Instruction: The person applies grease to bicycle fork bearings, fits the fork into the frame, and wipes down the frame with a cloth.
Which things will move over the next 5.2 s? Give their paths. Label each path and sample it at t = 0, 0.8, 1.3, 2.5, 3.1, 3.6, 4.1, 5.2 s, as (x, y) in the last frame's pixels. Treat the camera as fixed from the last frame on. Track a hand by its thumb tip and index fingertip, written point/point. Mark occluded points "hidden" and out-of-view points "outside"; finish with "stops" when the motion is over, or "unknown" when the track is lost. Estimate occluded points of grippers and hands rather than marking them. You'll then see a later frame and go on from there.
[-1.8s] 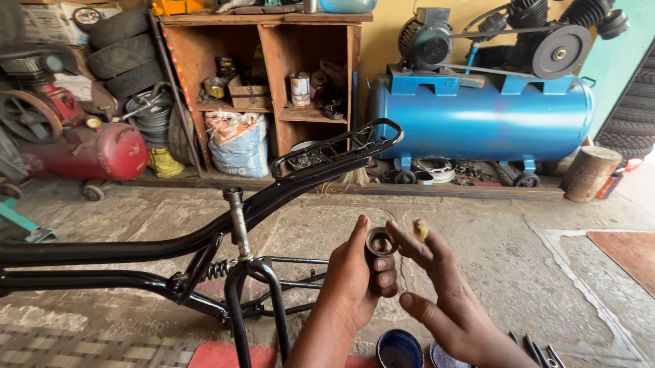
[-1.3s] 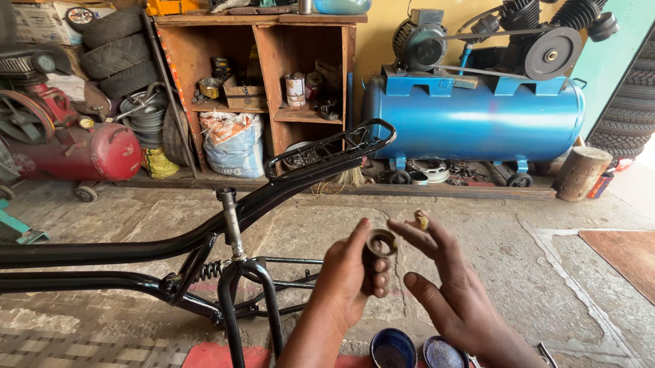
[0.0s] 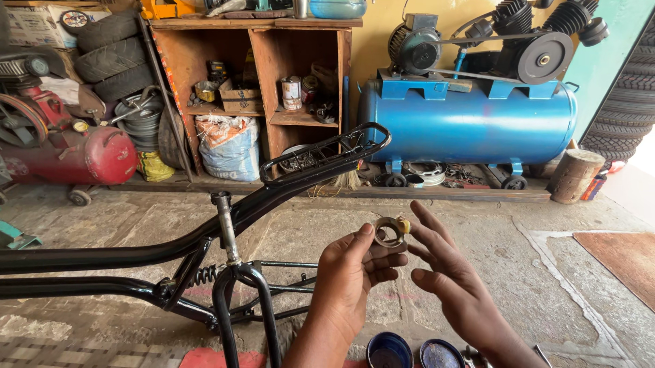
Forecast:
dull steel bearing ring: (388, 232) (389, 232) (409, 244) (385, 242) (386, 239) (391, 238) (401, 239) (398, 247)
left hand: (368, 225)/(390, 232) (368, 226)/(385, 229) (398, 244)/(400, 247) (366, 228)/(386, 245) (370, 229)/(382, 245) (374, 232)/(390, 243) (392, 241)/(392, 247) (380, 233)/(394, 251)
right hand: (420, 275)/(408, 218) (415, 277)/(405, 223) (406, 266)/(435, 210) (420, 264)/(421, 211) (426, 277)/(426, 224) (424, 273)/(432, 208) (416, 269)/(444, 207) (421, 269)/(430, 212)

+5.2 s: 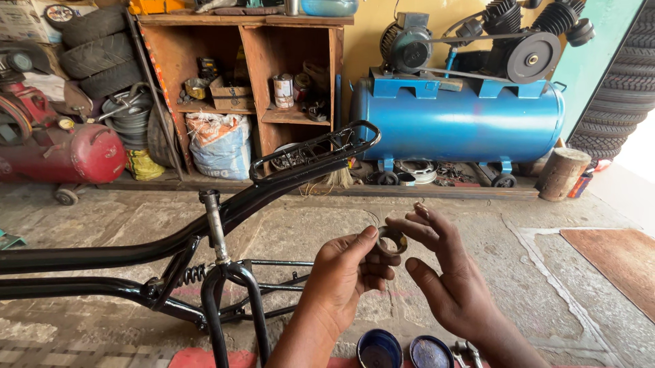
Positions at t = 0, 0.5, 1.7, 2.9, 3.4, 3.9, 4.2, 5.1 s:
dull steel bearing ring: (389, 241) (384, 229) (381, 227) outside outside outside stops
left hand: (372, 228)/(386, 245) (371, 230)/(374, 238) (370, 226)/(374, 234) outside outside outside outside unknown
right hand: (412, 262)/(421, 207) (405, 262)/(434, 204) (415, 269)/(421, 219) (107, 318)/(133, 259) outside/(132, 327) outside/(18, 363) outside unknown

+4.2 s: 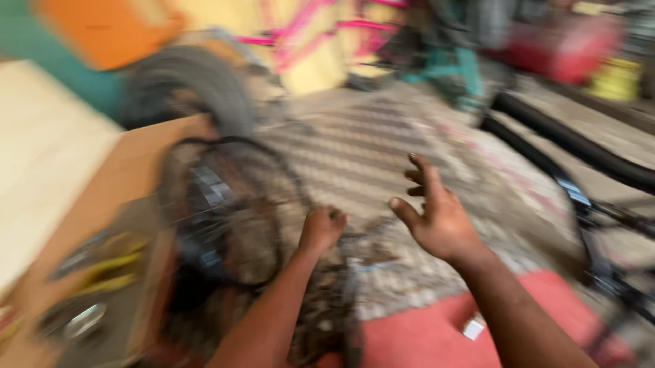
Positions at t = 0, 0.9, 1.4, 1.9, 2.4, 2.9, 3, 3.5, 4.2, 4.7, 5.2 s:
shiny silver bearing cup: (85, 321) hidden hidden (361, 159) outside hidden hidden outside outside outside outside
dark steel bearing cup: hidden hidden (16, 363) outside outside outside outside outside outside outside outside
left hand: (350, 216)/(340, 216) (77, 356)/(63, 353) (82, 333)/(69, 339) (349, 139)/(354, 146) outside unknown
right hand: (393, 202)/(416, 153) (314, 246)/(337, 187) (336, 239)/(361, 181) (475, 225)/(514, 162) unknown

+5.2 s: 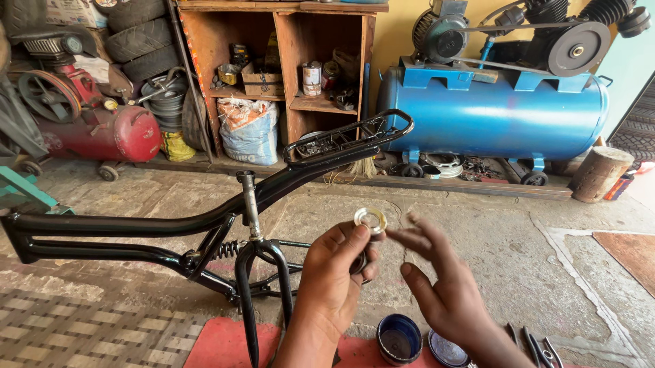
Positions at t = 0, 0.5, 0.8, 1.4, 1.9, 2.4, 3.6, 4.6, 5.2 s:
shiny silver bearing cup: (370, 221) (398, 244) (386, 235) (383, 232) (388, 237) (393, 240) (390, 237) (382, 226) (377, 226)
dark steel bearing cup: (357, 262) (373, 274) (367, 267) (365, 265) (369, 268) (374, 270) (370, 268) (366, 265) (363, 264)
left hand: (364, 230)/(370, 227) (376, 234)/(391, 246) (366, 227)/(382, 239) (361, 225)/(380, 236) (368, 230)/(381, 242) (377, 233)/(388, 245) (369, 229)/(386, 239) (367, 227)/(375, 235) (362, 229)/(372, 233)
right hand: (404, 268)/(416, 210) (403, 259)/(428, 199) (446, 255)/(407, 209) (439, 246)/(398, 219) (426, 251)/(405, 223) (433, 246)/(419, 232) (442, 240)/(410, 227) (429, 263)/(422, 199) (406, 266)/(393, 216)

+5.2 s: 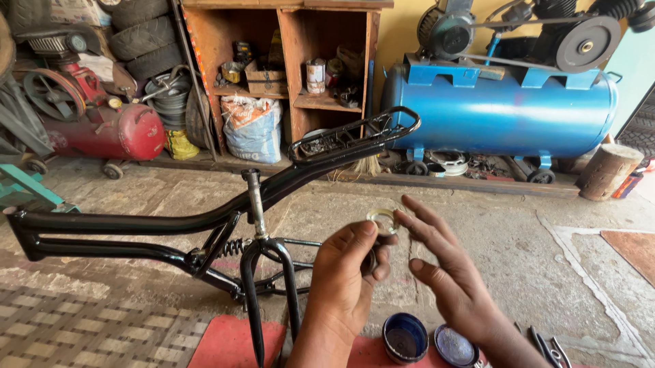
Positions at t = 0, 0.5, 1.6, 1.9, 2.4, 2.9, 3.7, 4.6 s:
shiny silver bearing cup: (383, 222) (392, 240) (390, 232) (403, 222) (439, 267) (430, 277) (404, 251) (421, 263)
dark steel bearing cup: (368, 261) (377, 274) (378, 266) (388, 262) (392, 286) (397, 314) (384, 289) (393, 298)
left hand: (368, 225)/(378, 230) (387, 241)/(392, 248) (384, 231)/(393, 239) (394, 224)/(402, 229) (427, 263)/(427, 271) (407, 263)/(417, 278) (385, 246)/(404, 254) (397, 254)/(416, 265)
right hand: (413, 263)/(400, 212) (430, 339)/(422, 309) (393, 318)/(393, 289) (418, 222)/(425, 188) (429, 292)/(495, 213) (436, 305)/(474, 213) (428, 292)/(422, 240) (443, 283)/(437, 252)

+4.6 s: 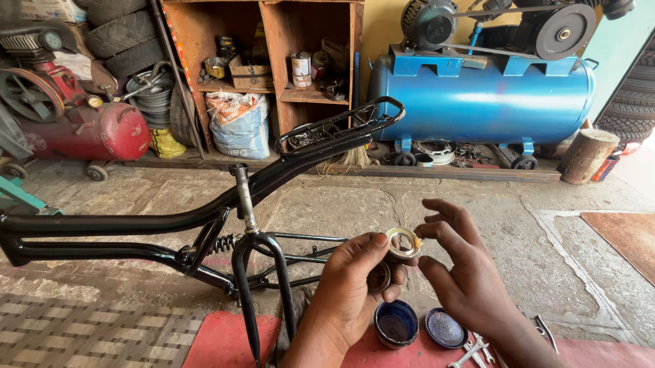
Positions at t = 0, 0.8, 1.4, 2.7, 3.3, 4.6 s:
shiny silver bearing cup: (402, 243) (400, 236) (383, 231) (399, 241) (390, 236) (439, 328)
dark steel bearing cup: (378, 277) (382, 280) (361, 268) (377, 278) (369, 272) (415, 285)
left hand: (380, 236)/(398, 245) (391, 243)/(395, 245) (361, 227)/(376, 234) (385, 237)/(396, 249) (374, 230)/(386, 240) (417, 294)/(425, 268)
right hand: (424, 261)/(418, 233) (403, 260)/(424, 202) (403, 275)/(395, 213) (408, 261)/(417, 205) (413, 258)/(397, 220) (431, 340)/(446, 304)

